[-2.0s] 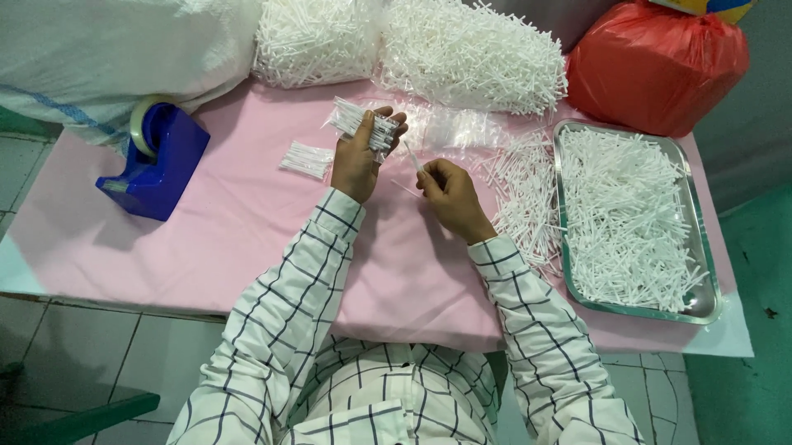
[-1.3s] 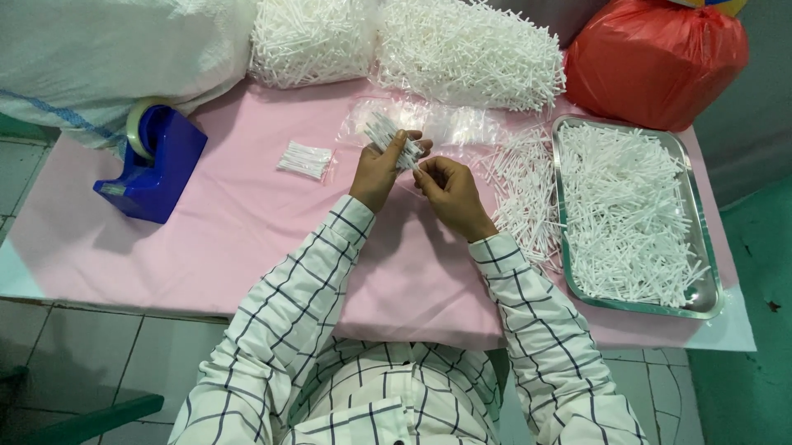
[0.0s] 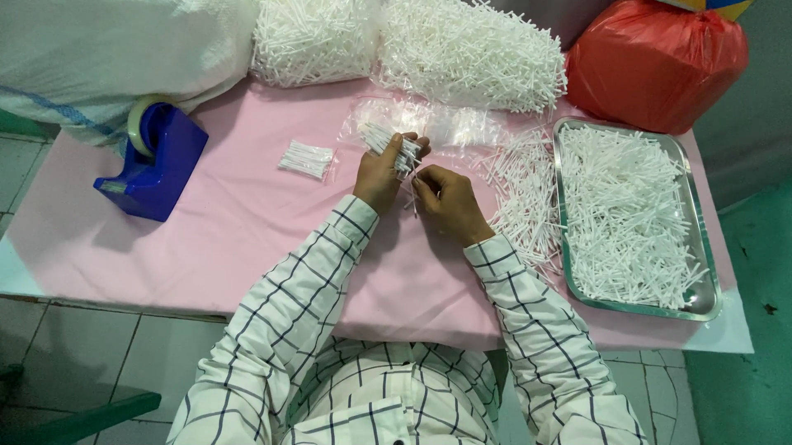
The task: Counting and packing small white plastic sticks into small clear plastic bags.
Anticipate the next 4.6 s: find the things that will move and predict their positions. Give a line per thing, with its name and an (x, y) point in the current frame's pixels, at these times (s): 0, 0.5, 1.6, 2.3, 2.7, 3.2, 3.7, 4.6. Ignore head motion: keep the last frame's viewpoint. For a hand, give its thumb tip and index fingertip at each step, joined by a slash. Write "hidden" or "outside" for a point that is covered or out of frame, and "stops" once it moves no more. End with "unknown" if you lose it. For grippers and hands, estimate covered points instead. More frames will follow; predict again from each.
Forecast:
small clear bag of white sticks: (389, 146) (391, 145) (377, 141) (363, 131) (375, 136) (388, 141) (399, 147) (402, 150)
single white plastic stick: (404, 188) (404, 188) (404, 188) (417, 167) (414, 161) (412, 162) hidden hidden
left hand: (401, 133)/(416, 135) (404, 132)/(420, 135) (388, 127)/(404, 130) (372, 117)/(390, 117) (384, 123)/(403, 122) (400, 126)/(418, 128) (418, 135)/(431, 138) (415, 135)/(431, 137)
right hand: (415, 180)/(412, 180) (415, 173)/(419, 169) (401, 202)/(431, 200) (422, 177)/(424, 180) (420, 172)/(417, 176) (422, 171)/(417, 176) (424, 166)/(428, 162) (429, 156)/(432, 156)

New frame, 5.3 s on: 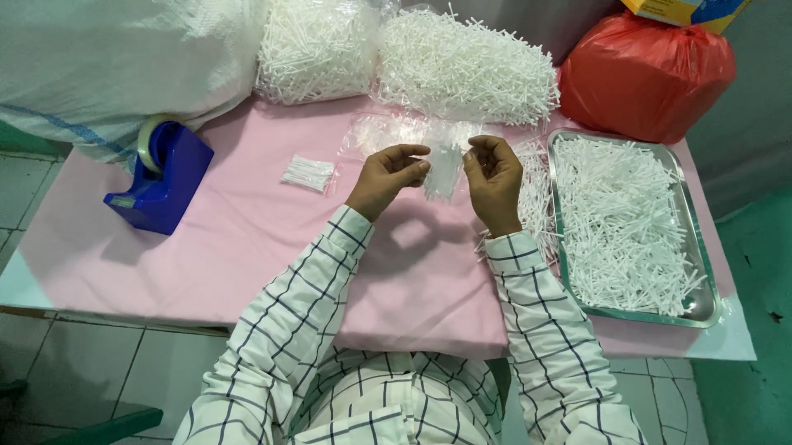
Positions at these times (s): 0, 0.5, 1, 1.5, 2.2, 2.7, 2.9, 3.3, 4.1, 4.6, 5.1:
small clear bag of white sticks: (443, 171) (433, 181) (434, 185) (434, 185) (430, 184) (427, 184) (426, 181) (432, 182) (428, 182) (428, 204) (427, 208)
left hand: (427, 164)/(428, 150) (443, 179)/(441, 182) (433, 184)/(438, 187) (438, 180)/(435, 192) (438, 171)/(421, 190) (431, 173)/(427, 187) (429, 168)/(430, 176) (439, 169)/(438, 171) (433, 171)/(435, 171) (446, 189)/(418, 203) (441, 194)/(418, 207)
right hand: (469, 152)/(473, 141) (442, 171)/(447, 155) (433, 182)/(432, 168) (428, 186)/(431, 164) (439, 178)/(443, 161) (439, 179)/(442, 169) (437, 177)/(453, 151) (430, 182)/(442, 189) (437, 177)/(451, 147) (441, 187)/(433, 174) (438, 200)/(423, 179)

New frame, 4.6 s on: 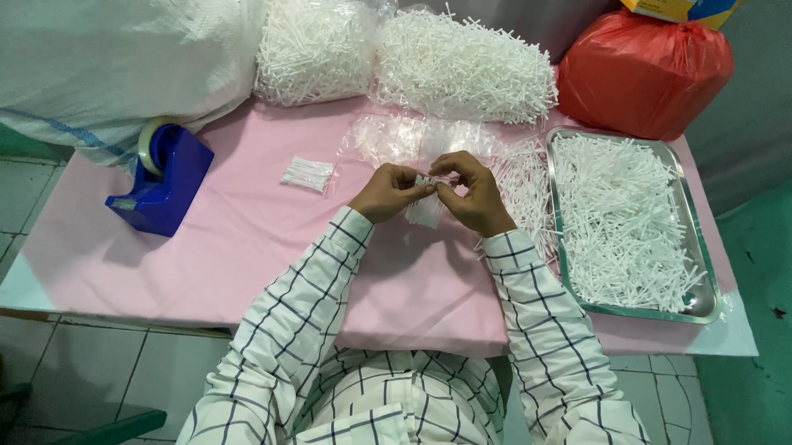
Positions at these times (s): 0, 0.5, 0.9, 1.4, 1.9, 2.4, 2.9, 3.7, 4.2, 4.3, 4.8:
small clear bag of white sticks: (426, 203) (425, 207) (422, 205) (422, 202) (421, 199) (423, 195) (398, 179) (295, 192) stops
left hand: (444, 187)/(416, 201) (439, 192)/(416, 205) (438, 187)/(437, 189) (435, 187)/(435, 185) (435, 185)/(437, 178) (432, 178)/(432, 174) (394, 182)/(387, 159) (303, 196)/(294, 177) (416, 206)/(414, 192) (454, 233)/(448, 200) (505, 234)/(495, 185)
right hand: (439, 185)/(431, 172) (436, 198)/(421, 177) (443, 194)/(427, 173) (451, 192)/(435, 174) (438, 178)/(436, 163) (427, 188)/(431, 160) (421, 186)/(434, 159) (337, 230)/(331, 214) (434, 185)/(438, 169) (457, 172)/(462, 160) (533, 183)/(545, 182)

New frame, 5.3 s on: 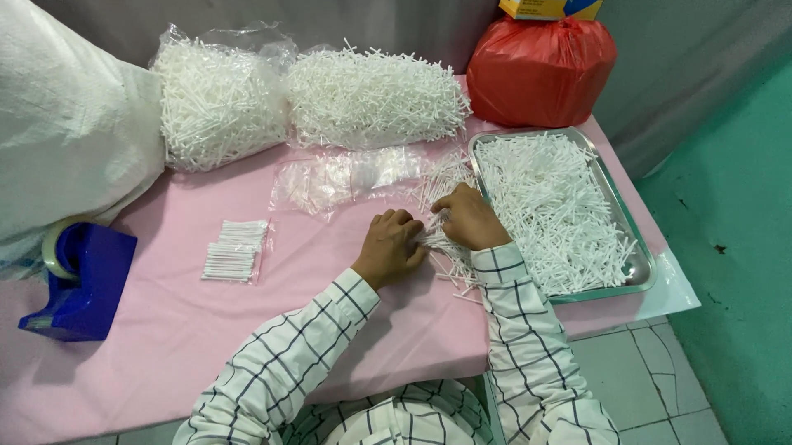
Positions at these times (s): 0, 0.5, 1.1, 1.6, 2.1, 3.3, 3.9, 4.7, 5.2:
small bunch of white sticks: hidden (422, 219) (395, 200) (384, 197) (384, 200) (356, 185) (379, 230) (371, 206) (369, 214)
left hand: (421, 251)/(420, 232) (417, 234)/(417, 221) (405, 202)/(406, 200) (380, 188)/(387, 190) (392, 195)/(396, 196) (359, 180)/(369, 180) (385, 223)/(393, 237) (370, 192)/(379, 198) (372, 200)/(380, 204)
right hand: (449, 220)/(437, 213) (437, 211)/(429, 207) (409, 211)/(400, 206) (408, 208)/(400, 208) (402, 212)/(395, 213) (407, 215)/(409, 220) (396, 222)/(393, 209) (405, 251)/(412, 237) (405, 232)/(404, 231)

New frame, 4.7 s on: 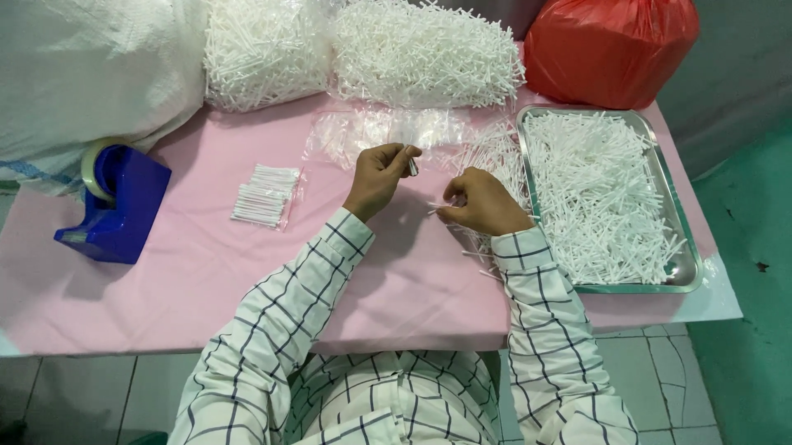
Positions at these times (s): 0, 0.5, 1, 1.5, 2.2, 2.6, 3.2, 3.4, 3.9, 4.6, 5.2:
small bunch of white sticks: (411, 162) (406, 171) (421, 189) (425, 189) (423, 189) (404, 177) (406, 187) (412, 194) (418, 189) (407, 174) (404, 172)
left hand: (413, 146)/(420, 155) (412, 156)/(419, 163) (433, 175)/(436, 191) (439, 186)/(443, 194) (433, 182)/(438, 188) (409, 173)/(418, 174) (415, 177)/(423, 185) (424, 186)/(428, 196) (426, 183)/(432, 193) (414, 168)/(421, 177) (408, 163)/(418, 169)
right hand: (439, 213)/(447, 201) (443, 193)/(441, 192) (436, 175)/(444, 160) (439, 168)/(425, 149) (434, 176)/(435, 151) (441, 204)/(445, 199) (436, 189)/(430, 186) (430, 188)/(427, 173) (432, 178)/(429, 159) (443, 201)/(444, 196) (456, 195)/(455, 191)

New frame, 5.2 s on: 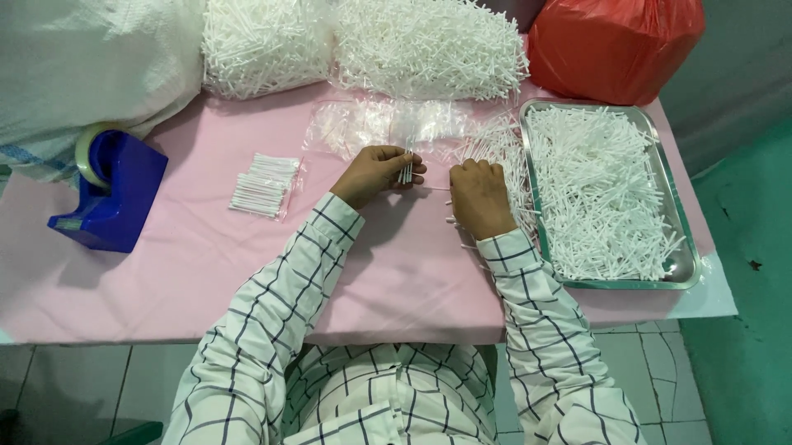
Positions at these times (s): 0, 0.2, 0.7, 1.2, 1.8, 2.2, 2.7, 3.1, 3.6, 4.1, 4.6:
small bunch of white sticks: (407, 164) (406, 165) (406, 164) (406, 163) (412, 163) (424, 168) (425, 167) (426, 166) (424, 169) (384, 196) (382, 202)
left hand: (412, 155)/(421, 161) (412, 156)/(422, 161) (411, 155)/(421, 160) (413, 156)/(422, 160) (419, 157)/(425, 162) (430, 161)/(432, 162) (431, 163)/(434, 164) (433, 165)/(434, 163) (432, 165)/(434, 163) (384, 195)/(381, 187) (371, 192)/(370, 184)
right hand: (458, 189)/(457, 184) (451, 188)/(449, 187) (449, 191)/(453, 187) (456, 173)/(453, 167) (432, 177)/(424, 162) (425, 168)/(423, 174) (423, 172)/(421, 179) (426, 175)/(426, 183) (423, 175)/(422, 180) (385, 206)/(391, 214) (391, 199)/(393, 206)

